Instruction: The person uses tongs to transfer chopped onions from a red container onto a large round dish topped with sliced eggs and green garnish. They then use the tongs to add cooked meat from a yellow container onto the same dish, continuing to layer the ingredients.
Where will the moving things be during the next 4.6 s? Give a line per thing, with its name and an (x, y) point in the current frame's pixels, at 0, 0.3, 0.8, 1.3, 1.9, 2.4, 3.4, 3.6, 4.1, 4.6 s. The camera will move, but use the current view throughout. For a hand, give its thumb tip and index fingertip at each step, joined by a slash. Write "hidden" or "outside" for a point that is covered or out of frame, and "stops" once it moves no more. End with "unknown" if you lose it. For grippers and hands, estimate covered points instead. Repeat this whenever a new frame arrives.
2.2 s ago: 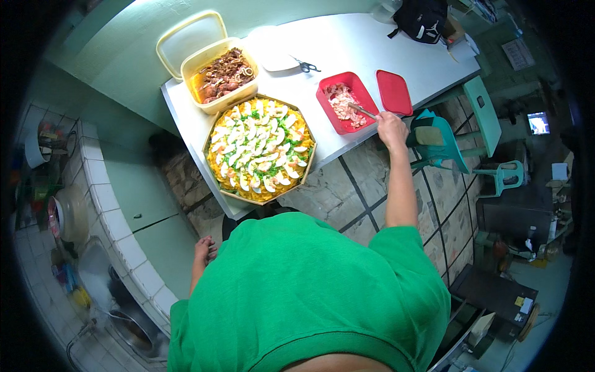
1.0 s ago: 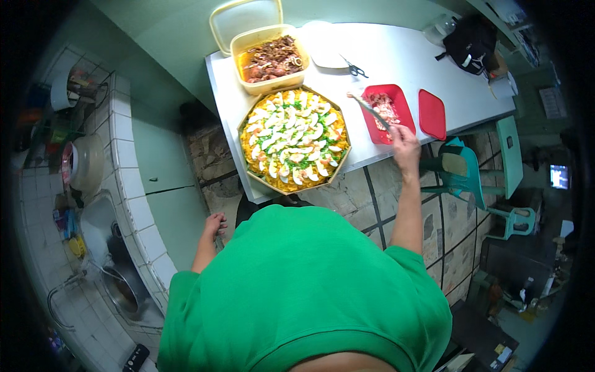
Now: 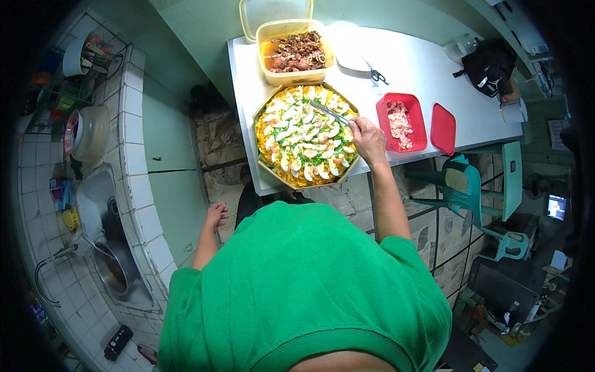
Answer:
metal tongs: (331, 113) (329, 113) (360, 111) (313, 135) (421, 123) (407, 129) (419, 131) (423, 133) (366, 138) (355, 132)
right hand: (352, 122)/(353, 125) (349, 122)/(351, 124) (379, 125)/(377, 123) (338, 145)/(338, 145) (431, 140)/(431, 141) (417, 137)/(418, 141) (432, 145)/(432, 147) (435, 151)/(435, 150) (386, 148)/(386, 149) (374, 142)/(375, 142)

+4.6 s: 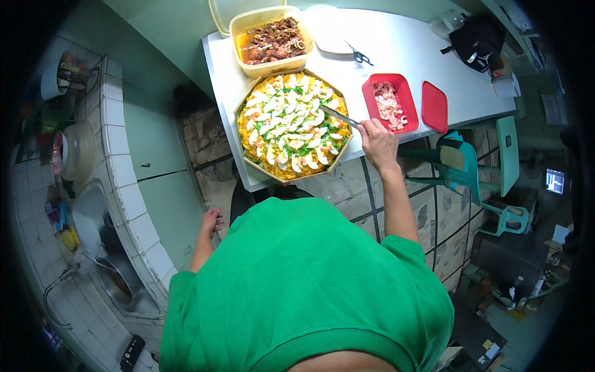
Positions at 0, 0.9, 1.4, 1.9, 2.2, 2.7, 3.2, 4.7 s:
metal tongs: (341, 117) (409, 112) (414, 110) (355, 154) (347, 162) (403, 116) (364, 138) (365, 144)
left hand: (218, 209)/(220, 209) (215, 204)/(217, 204) (215, 209)/(217, 208) (221, 195)/(223, 196) (220, 196)/(222, 196) unknown
right hand: (362, 126)/(364, 127) (422, 119)/(423, 123) (427, 121)/(427, 124) (374, 170)/(378, 162) (370, 177)/(373, 168) (415, 133)/(418, 130) (382, 153)/(383, 149) (387, 158)/(385, 155)

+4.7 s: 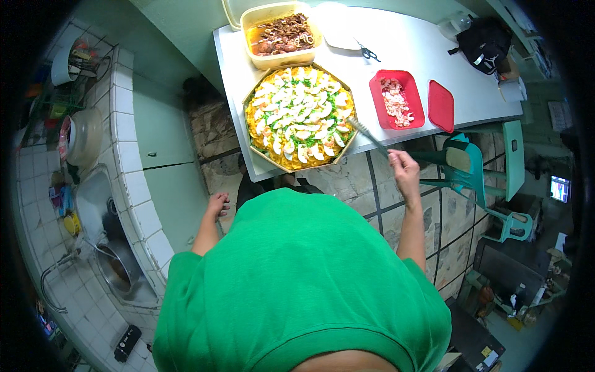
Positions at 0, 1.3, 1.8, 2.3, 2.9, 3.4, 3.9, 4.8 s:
metal tongs: (371, 138) (420, 117) (411, 118) (415, 122) (307, 143) (317, 138) (303, 127) (334, 47)
left hand: (226, 194)/(228, 193) (216, 194)/(214, 192) (210, 188)/(212, 199) (212, 193)/(214, 198) (218, 193)/(221, 197) (220, 198)/(222, 200) stops
right hand: (393, 152)/(391, 149) (432, 122)/(435, 127) (424, 123)/(427, 127) (429, 135)/(429, 137) (333, 158)/(333, 149) (340, 151)/(339, 148) (327, 135)/(327, 135) (353, 60)/(354, 61)

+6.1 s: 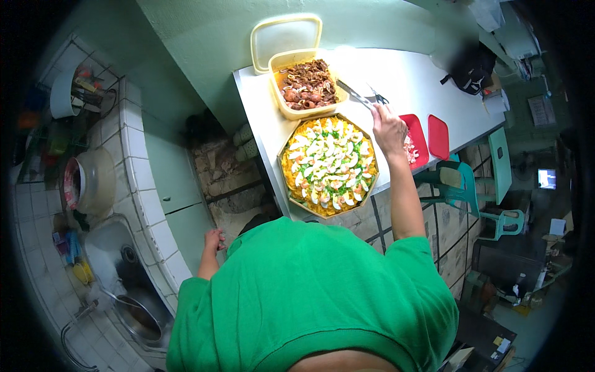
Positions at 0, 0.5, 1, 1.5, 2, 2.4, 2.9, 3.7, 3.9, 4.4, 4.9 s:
metal tongs: (356, 95) (352, 148) (318, 72) (319, 68) (333, 152) (350, 97) (323, 74) (303, 74) (305, 83) (298, 72) (304, 66)
left hand: (220, 227)/(221, 228) (215, 214)/(218, 214) (214, 228)/(216, 229) (217, 241)/(217, 239) (214, 217)/(216, 217) (213, 225)/(215, 225) (215, 244)/(216, 244) (213, 236)/(215, 237) (213, 235)/(214, 235) (210, 232)/(213, 232) (211, 239)/(213, 239)
right hand: (373, 112)/(375, 109) (369, 160)/(370, 154) (328, 79)/(332, 76) (335, 75)/(336, 75) (354, 163)/(352, 163) (364, 111)/(365, 111) (334, 83)/(336, 83) (316, 80)/(318, 81) (317, 86)/(320, 86) (312, 72)/(316, 73) (320, 70)/(322, 70)

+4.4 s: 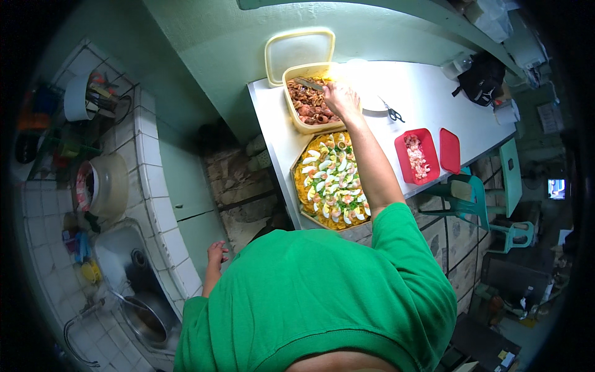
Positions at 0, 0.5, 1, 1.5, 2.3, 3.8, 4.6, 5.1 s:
metal tongs: (311, 86) (318, 80) (307, 80) (376, 124) (367, 110) (359, 138) (383, 124) (397, 181)
left hand: (221, 241)/(224, 241) (222, 248)/(224, 247) (221, 231)/(224, 231) (227, 250)/(227, 249) (224, 239)/(225, 240) (225, 235)/(227, 235) (227, 243)/(228, 242) (226, 221)/(228, 221)
right hand: (325, 86)/(329, 87) (333, 85)/(335, 84) (320, 86)/(320, 84) (395, 136)/(395, 134) (383, 123)/(384, 122) (376, 155)/(373, 155) (402, 139)/(401, 137) (413, 192)/(413, 190)

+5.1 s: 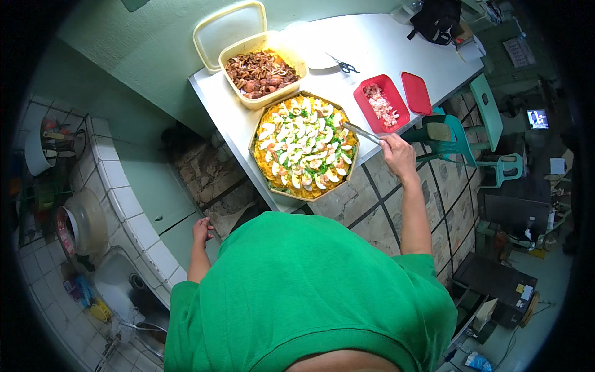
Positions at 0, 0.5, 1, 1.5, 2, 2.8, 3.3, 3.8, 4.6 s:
metal tongs: (363, 133) (361, 128) (307, 68) (285, 55) (314, 125) (316, 95) (278, 52) (352, 152) (299, 64)
left hand: (207, 219)/(209, 219) (212, 237)/(214, 238) (209, 225)/(212, 225) (212, 246)/(214, 245) (218, 246)/(220, 245) (229, 240)/(230, 239) (220, 248)/(222, 248) (220, 234)/(222, 235) (219, 238)/(222, 237)
right hand: (384, 141)/(383, 139) (382, 128)/(385, 128) (327, 74)/(329, 73) (296, 52)/(301, 53) (334, 132)/(331, 127) (341, 111)/(338, 106) (290, 51)/(294, 51) (377, 154)/(373, 154) (314, 69)/(315, 69)

